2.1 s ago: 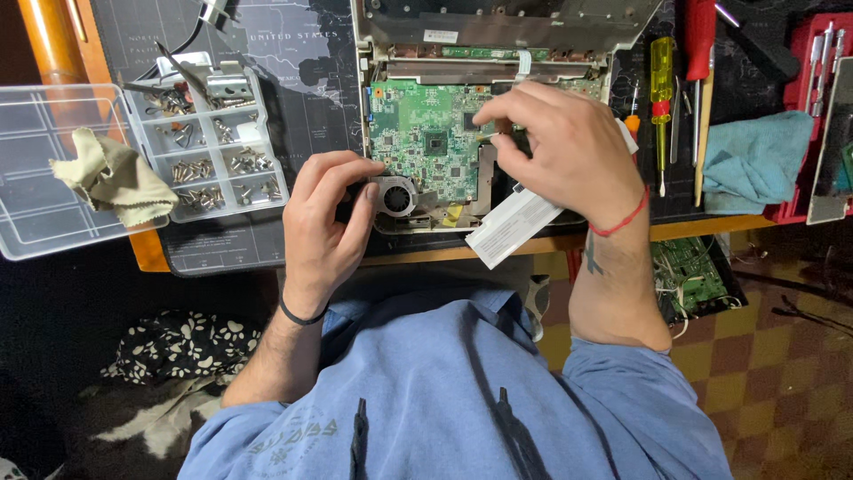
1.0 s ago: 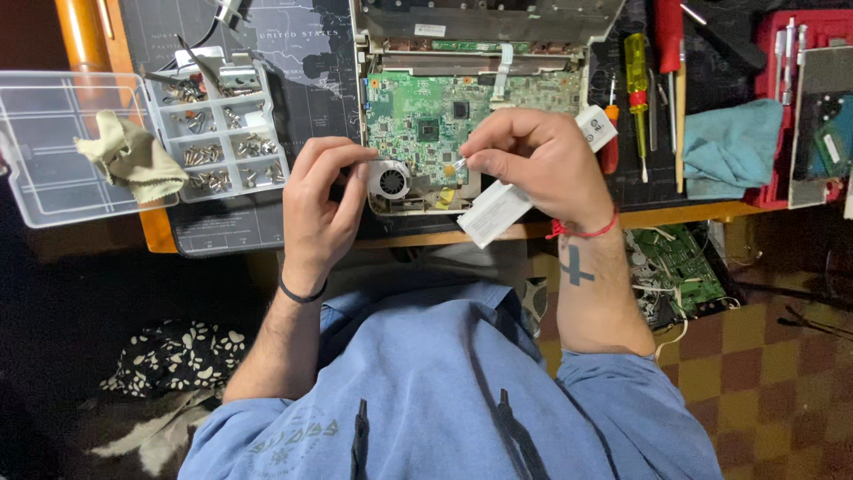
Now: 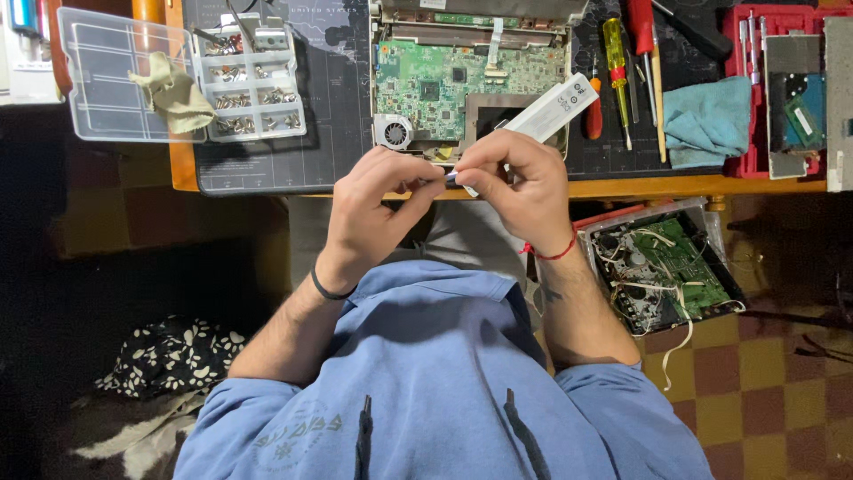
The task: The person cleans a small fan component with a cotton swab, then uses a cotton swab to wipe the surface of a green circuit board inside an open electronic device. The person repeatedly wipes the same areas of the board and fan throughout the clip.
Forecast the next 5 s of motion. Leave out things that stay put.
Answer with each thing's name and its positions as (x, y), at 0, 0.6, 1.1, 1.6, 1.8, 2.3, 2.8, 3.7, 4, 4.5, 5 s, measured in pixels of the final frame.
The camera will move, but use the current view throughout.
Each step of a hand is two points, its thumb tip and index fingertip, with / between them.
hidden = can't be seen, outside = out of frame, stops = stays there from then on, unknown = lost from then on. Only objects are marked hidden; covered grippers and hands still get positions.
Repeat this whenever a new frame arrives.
cotton swab: (449, 175) (441, 180) (459, 179) (452, 177) (490, 138) (487, 73) (469, 54) (457, 43) (453, 52) (446, 37) (442, 46)
left hand: (440, 181)/(442, 171) (428, 178)/(431, 176) (413, 183)/(417, 175) (423, 174)/(419, 173) (404, 155)/(399, 151) (374, 93)/(383, 82) (378, 87)/(387, 76) (379, 91)/(387, 81) stops
right hand: (448, 171)/(454, 159) (448, 173)/(445, 175) (463, 173)/(460, 175) (459, 172)/(459, 173) (490, 139)/(493, 130) (493, 70)/(495, 76) (476, 43)/(474, 53) (475, 34)/(479, 47) (468, 45)/(472, 60) (456, 30)/(462, 39) (453, 37)/(458, 54)

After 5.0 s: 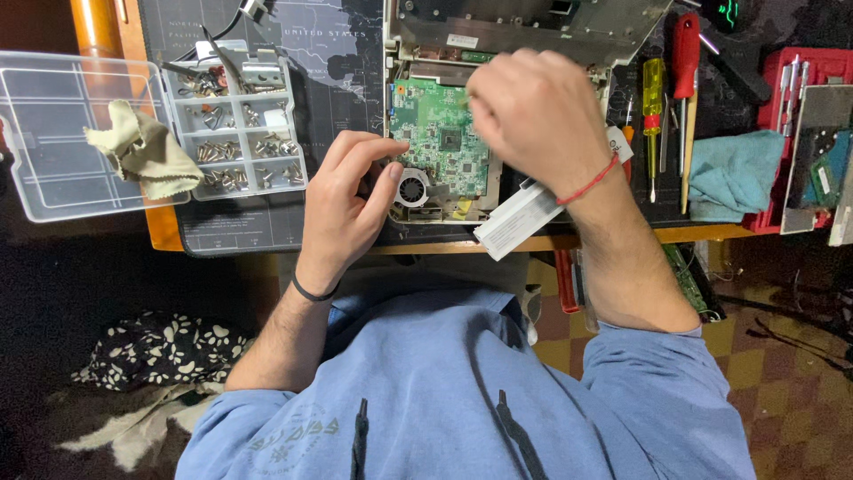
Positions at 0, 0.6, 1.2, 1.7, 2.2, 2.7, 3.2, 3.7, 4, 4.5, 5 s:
cotton swab: (468, 97) (464, 89) (460, 84) (436, 103) (419, 122) (413, 117) (412, 113) (399, 90) (403, 100) (406, 129) (405, 129)
left hand: (395, 165)/(406, 151) (394, 164)/(404, 152) (393, 164)/(398, 166) stops
right hand: (482, 88)/(486, 109) (475, 81)/(482, 98) (472, 77)/(483, 88) (443, 94)/(453, 115) (427, 111)/(435, 129) (423, 113)/(432, 116) (423, 105)/(430, 115) (405, 84)/(423, 90) (410, 90)/(414, 95) (415, 121)/(415, 128) (412, 118)/(412, 127)

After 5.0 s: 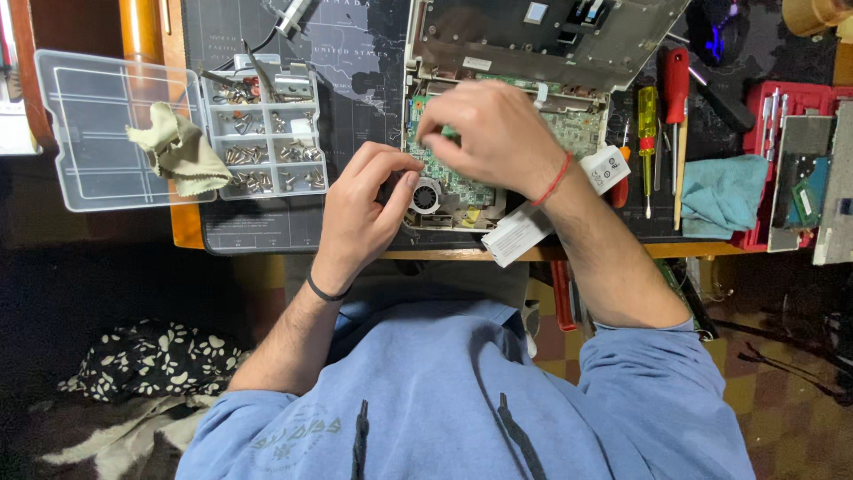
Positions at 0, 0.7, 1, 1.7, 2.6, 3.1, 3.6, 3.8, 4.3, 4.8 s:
cotton swab: (422, 140) (421, 131) (419, 125) (434, 118) (437, 146) (454, 123) (447, 137) (446, 121) (431, 121) (439, 143)
left hand: (413, 172)/(419, 169) (389, 186)/(410, 178) (388, 185)/(407, 183) stops
right hand: (430, 130)/(429, 139) (425, 123)/(426, 133) (421, 123)/(427, 123) (445, 110)/(447, 118) (440, 136)/(444, 152) (462, 119)/(466, 124) (450, 127)/(455, 144) (454, 116)/(462, 125) (429, 114)/(448, 126) (447, 130)/(456, 146)

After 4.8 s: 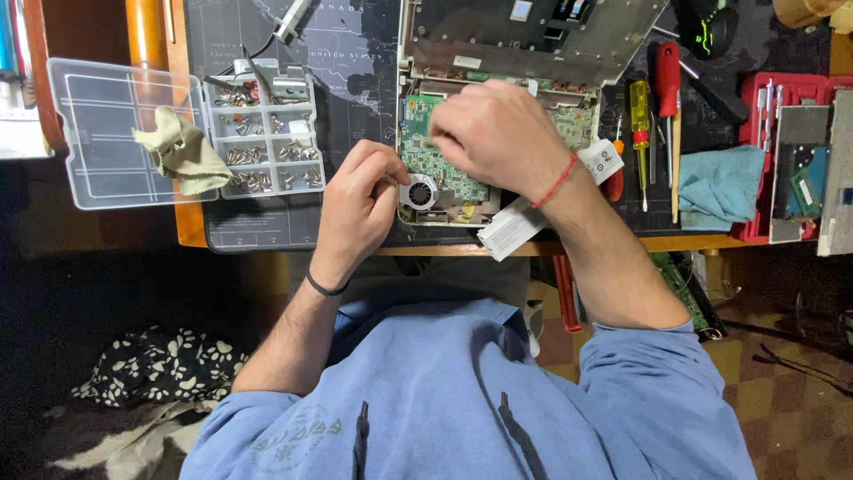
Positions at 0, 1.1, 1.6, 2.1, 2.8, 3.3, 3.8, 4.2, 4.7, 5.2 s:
cotton swab: (432, 140) (445, 107) (415, 107) (415, 95) (416, 96) (421, 107) (436, 136) (438, 127) (420, 123) (411, 128)
right hand: (438, 127)/(449, 142) (457, 94)/(465, 115) (423, 99)/(436, 107) (420, 88)/(439, 95) (427, 87)/(441, 96) (433, 96)/(440, 105) (445, 131)/(458, 137) (442, 118)/(452, 127) (417, 118)/(443, 128) (418, 123)/(436, 133)

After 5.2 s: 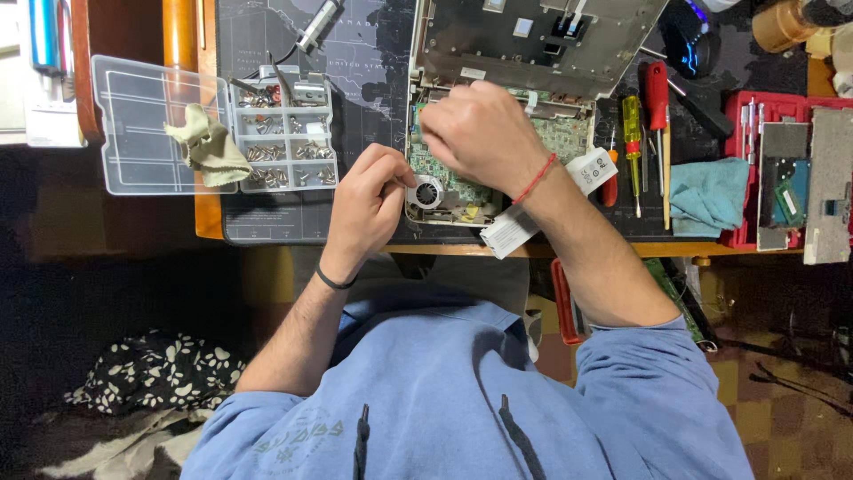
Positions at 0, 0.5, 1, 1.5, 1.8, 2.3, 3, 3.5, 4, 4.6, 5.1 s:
cotton swab: (421, 132) (422, 131) (426, 150) (459, 137) (469, 138) (440, 142) (449, 118) (452, 140) (482, 130) (481, 109) (479, 169)
right hand: (427, 127)/(444, 136) (427, 124)/(441, 133) (427, 139)/(436, 148) (462, 133)/(472, 134) (480, 130)/(490, 139) (440, 136)/(456, 147) (452, 111)/(465, 119) (458, 138)/(466, 138) (487, 131)/(496, 138) (490, 100)/(500, 109) (488, 171)/(486, 170)

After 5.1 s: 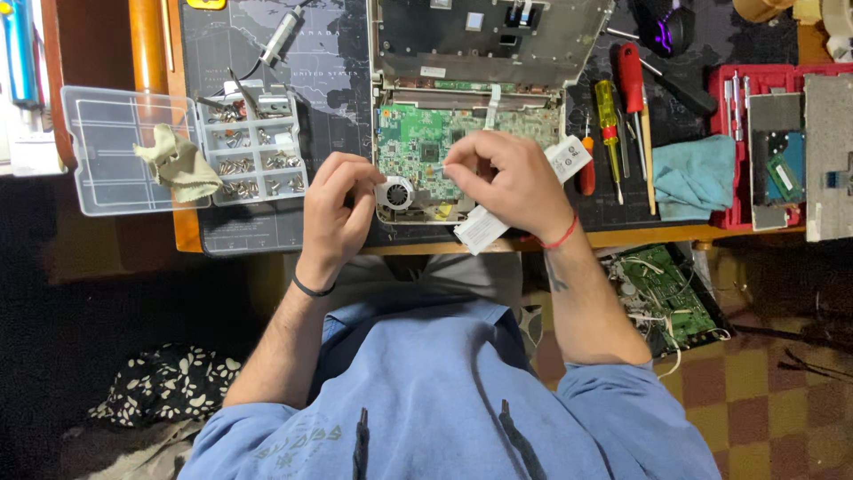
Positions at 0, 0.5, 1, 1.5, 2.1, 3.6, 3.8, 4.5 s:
cotton swab: (441, 167) (452, 235) (456, 280) (455, 276) (453, 240) (458, 152) (460, 145) (463, 154)
left hand: (361, 184)/(384, 180) (445, 246)/(444, 228) (451, 278)/(447, 280) (449, 272)/(443, 273) (444, 243)/(442, 244) (379, 162)/(392, 152) (380, 162)/(391, 153) (379, 163)/(393, 161)
right hand: (450, 167)/(448, 167) (462, 231)/(455, 230) (456, 278)/(460, 272) (453, 277)/(453, 273) (452, 237)/(456, 231) (464, 146)/(470, 159) stops

